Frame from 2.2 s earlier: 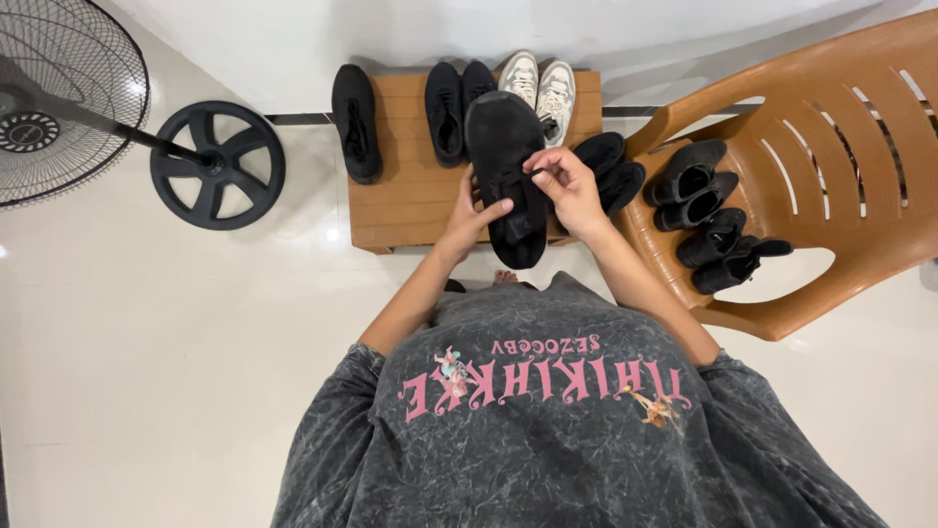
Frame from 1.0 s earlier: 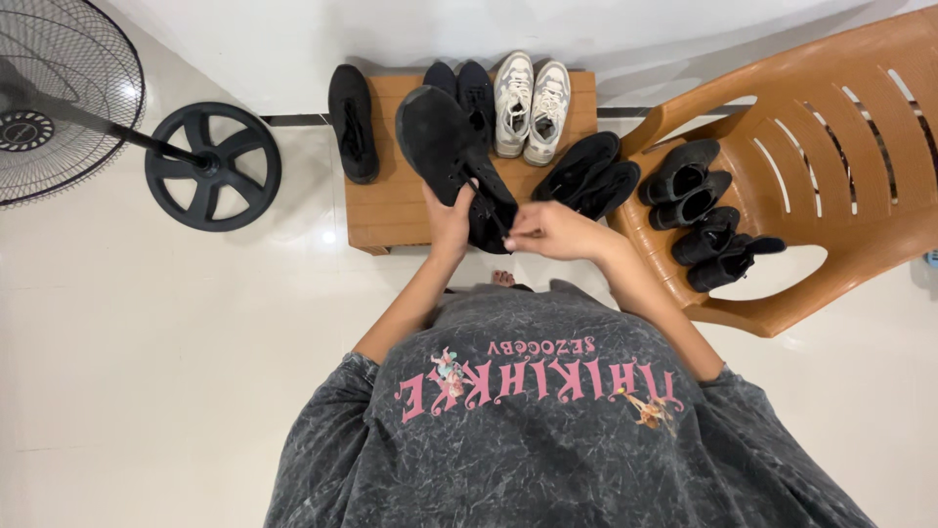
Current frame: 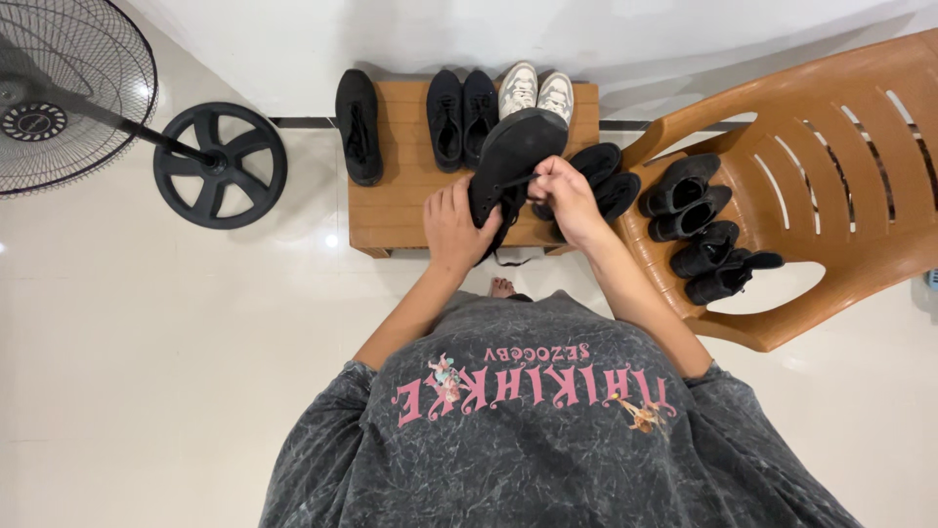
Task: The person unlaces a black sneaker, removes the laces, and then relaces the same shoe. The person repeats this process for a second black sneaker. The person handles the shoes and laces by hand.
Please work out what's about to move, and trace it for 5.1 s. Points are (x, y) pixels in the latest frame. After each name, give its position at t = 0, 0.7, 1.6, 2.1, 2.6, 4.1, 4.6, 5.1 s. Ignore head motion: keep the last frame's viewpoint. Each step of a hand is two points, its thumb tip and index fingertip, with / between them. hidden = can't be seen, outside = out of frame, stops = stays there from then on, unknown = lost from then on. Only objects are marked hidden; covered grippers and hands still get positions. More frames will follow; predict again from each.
black sneaker: (509, 173) (510, 185) (515, 196) (514, 190) (519, 186) (516, 176) (514, 182) (522, 193)
black shoelace: (520, 191) (509, 192) (528, 195) (530, 184) (573, 145) (522, 184) (546, 167) (582, 152)
left hand: (495, 208)/(469, 179) (459, 206)/(455, 200) (478, 213)/(472, 206) (474, 212)/(468, 205) (472, 206)/(465, 201) (475, 207)/(470, 191) (468, 208)/(464, 197) (471, 210)/(466, 202)
right hand: (542, 175)/(541, 181) (595, 151)/(590, 130) (536, 179)/(541, 174) (540, 178)/(539, 166) (598, 144)/(601, 135) (524, 175)/(529, 164) (558, 158)/(561, 136) (598, 116)/(600, 114)

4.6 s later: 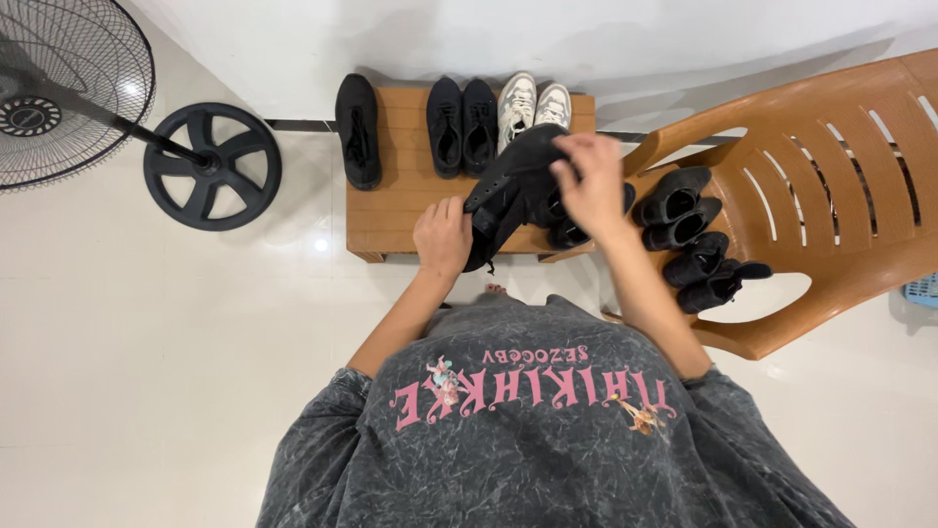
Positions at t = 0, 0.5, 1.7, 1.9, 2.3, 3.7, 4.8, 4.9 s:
black sneaker: (513, 189) (522, 200) (506, 179) (498, 178) (495, 182) (454, 168) (380, 138) (380, 136)
black shoelace: (545, 175) (580, 161) (544, 172) (573, 154) (553, 175) hidden (496, 216) (498, 209)
left hand: (466, 214)/(462, 203) (469, 215)/(465, 208) (456, 209)/(452, 199) (447, 206)/(443, 199) (447, 208)/(444, 201) (426, 198)/(422, 204) (371, 170)/(364, 165) (377, 176)/(365, 167)
right hand: (557, 167)/(560, 145) (596, 126)/(599, 125) (520, 194)/(525, 182) (607, 147)/(609, 146) (547, 175)/(550, 160) (472, 212)/(466, 185) (506, 185)/(503, 174) (505, 176)/(501, 166)

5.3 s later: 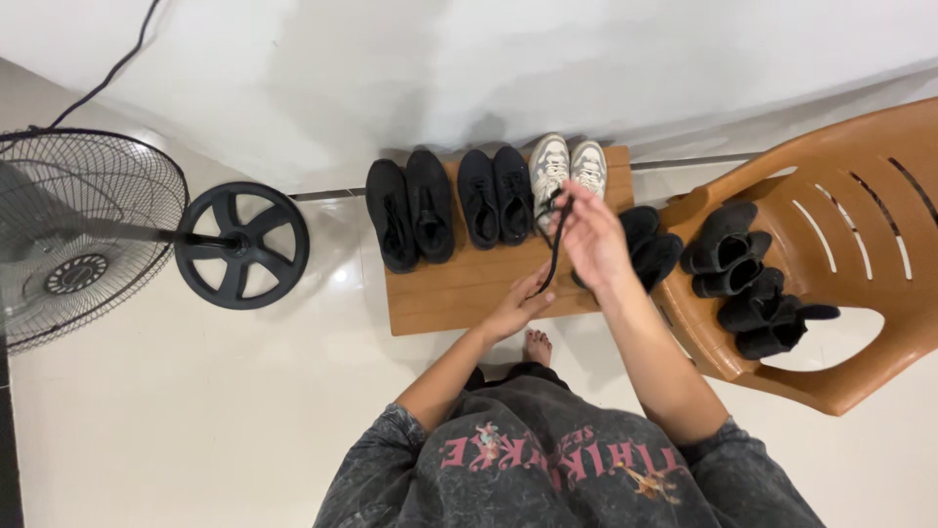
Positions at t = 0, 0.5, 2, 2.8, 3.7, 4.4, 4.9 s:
black shoelace: (558, 235) (579, 211) (591, 222) (588, 197) (603, 233) (621, 201) (571, 240)
left hand: (549, 294)/(550, 270) (549, 211)/(560, 180) (589, 227)/(596, 206) (537, 203)/(548, 220) (593, 188)/(599, 211) (531, 221)/(547, 233) (557, 236)/(549, 198)
right hand: (579, 205)/(567, 185) (604, 220)/(599, 200) (601, 218)/(600, 208) (740, 172)/(719, 175) (616, 232)/(613, 205) (651, 171)/(646, 168) (572, 208)/(569, 199)

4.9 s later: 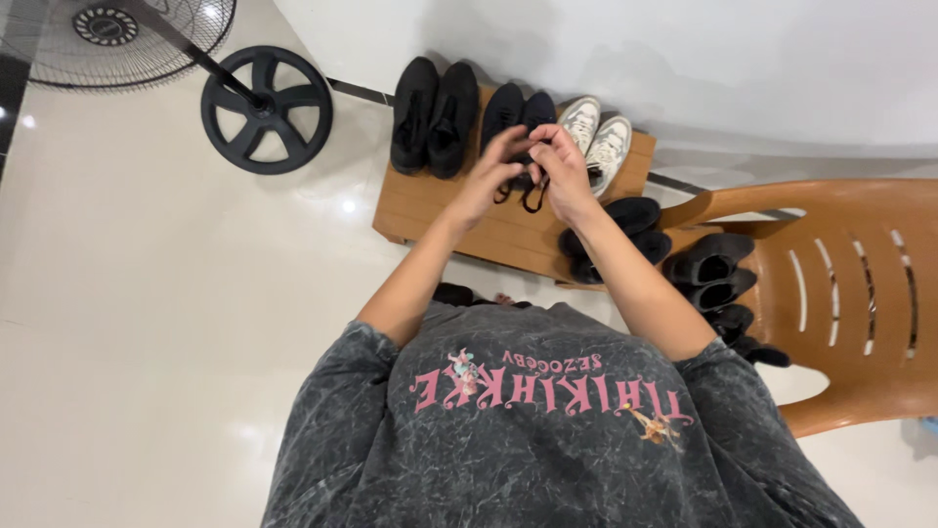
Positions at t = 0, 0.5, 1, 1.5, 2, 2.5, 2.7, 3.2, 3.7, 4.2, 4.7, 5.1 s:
black shoelace: (526, 179) (454, 173) hidden hidden hidden hidden hidden hidden hidden hidden hidden hidden
dark navy sneaker: (500, 122) (500, 122) (500, 122) (500, 122) (500, 122) (500, 122) (500, 122) (500, 122) (442, 157) (472, 185) (473, 206) (471, 216)
left hand: (514, 169)/(520, 135) (460, 187)/(459, 195) (431, 167)/(427, 166) (433, 177)/(406, 139) (430, 176)/(434, 152) (397, 170)/(420, 138) (410, 185)/(425, 147) (429, 206)/(437, 169) (432, 184)/(426, 189) (465, 215)/(447, 185) (466, 224)/(443, 196) (462, 232)/(442, 199)
right hand: (536, 146)/(536, 137) (468, 141)/(460, 138) (488, 223)/(482, 219) (484, 231)/(478, 230) (478, 219)/(471, 217) (480, 219)/(475, 216) (497, 212)/(493, 208) (445, 199)/(446, 188) (454, 206)/(448, 200) (491, 235)/(500, 225) (598, 232)/(600, 235) (541, 230)/(546, 215)

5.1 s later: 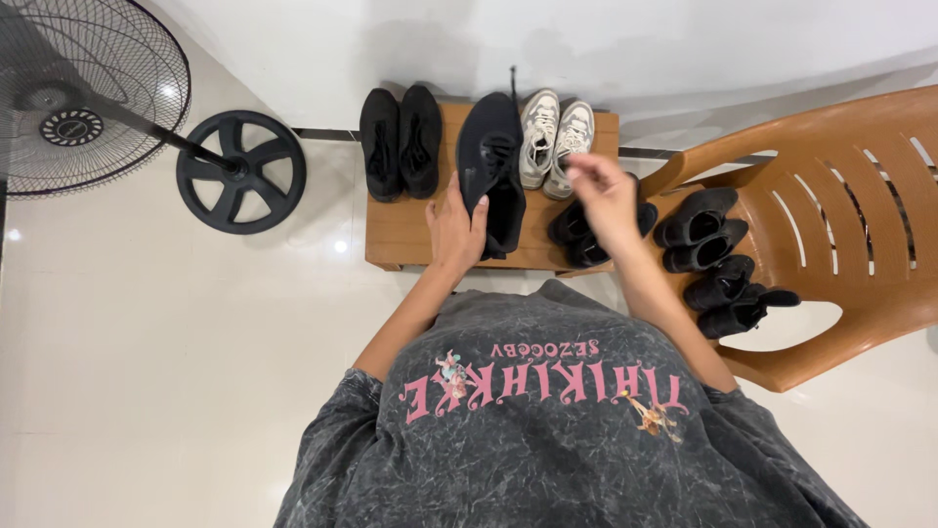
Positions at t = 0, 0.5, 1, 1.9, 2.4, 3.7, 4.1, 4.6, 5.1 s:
dark navy sneaker: (492, 172) (513, 172) (514, 181) (466, 171) (509, 165) (514, 176) (513, 182) stops
left hand: (482, 200)/(452, 173) (500, 210)/(471, 170) (497, 209)/(488, 207) (447, 196)/(439, 201) (485, 200)/(476, 201) (489, 212)/(481, 209) (487, 210)/(480, 207) (492, 219)/(485, 219) (490, 213)/(481, 213)
right hand: (567, 170)/(567, 153) (531, 199)/(538, 199) (514, 223)/(525, 212) (602, 182)/(597, 179) (521, 205)/(527, 196) (517, 217)/(524, 201) (520, 213)/(524, 201) (514, 209)/(522, 204) (529, 188)/(524, 192)

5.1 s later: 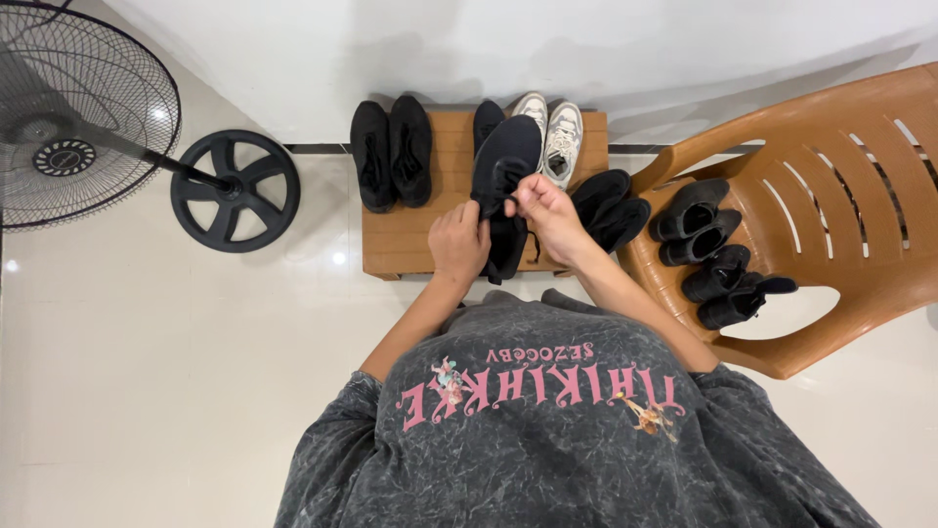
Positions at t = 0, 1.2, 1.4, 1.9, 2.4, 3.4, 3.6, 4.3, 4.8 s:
right hand: (522, 191)/(517, 196) (505, 198)/(506, 191) (518, 183)/(519, 173) (513, 204)/(515, 201) (528, 201)/(526, 185) (510, 208)/(505, 200) (550, 162)/(547, 163) (529, 206)/(530, 209) (508, 207)/(509, 199)

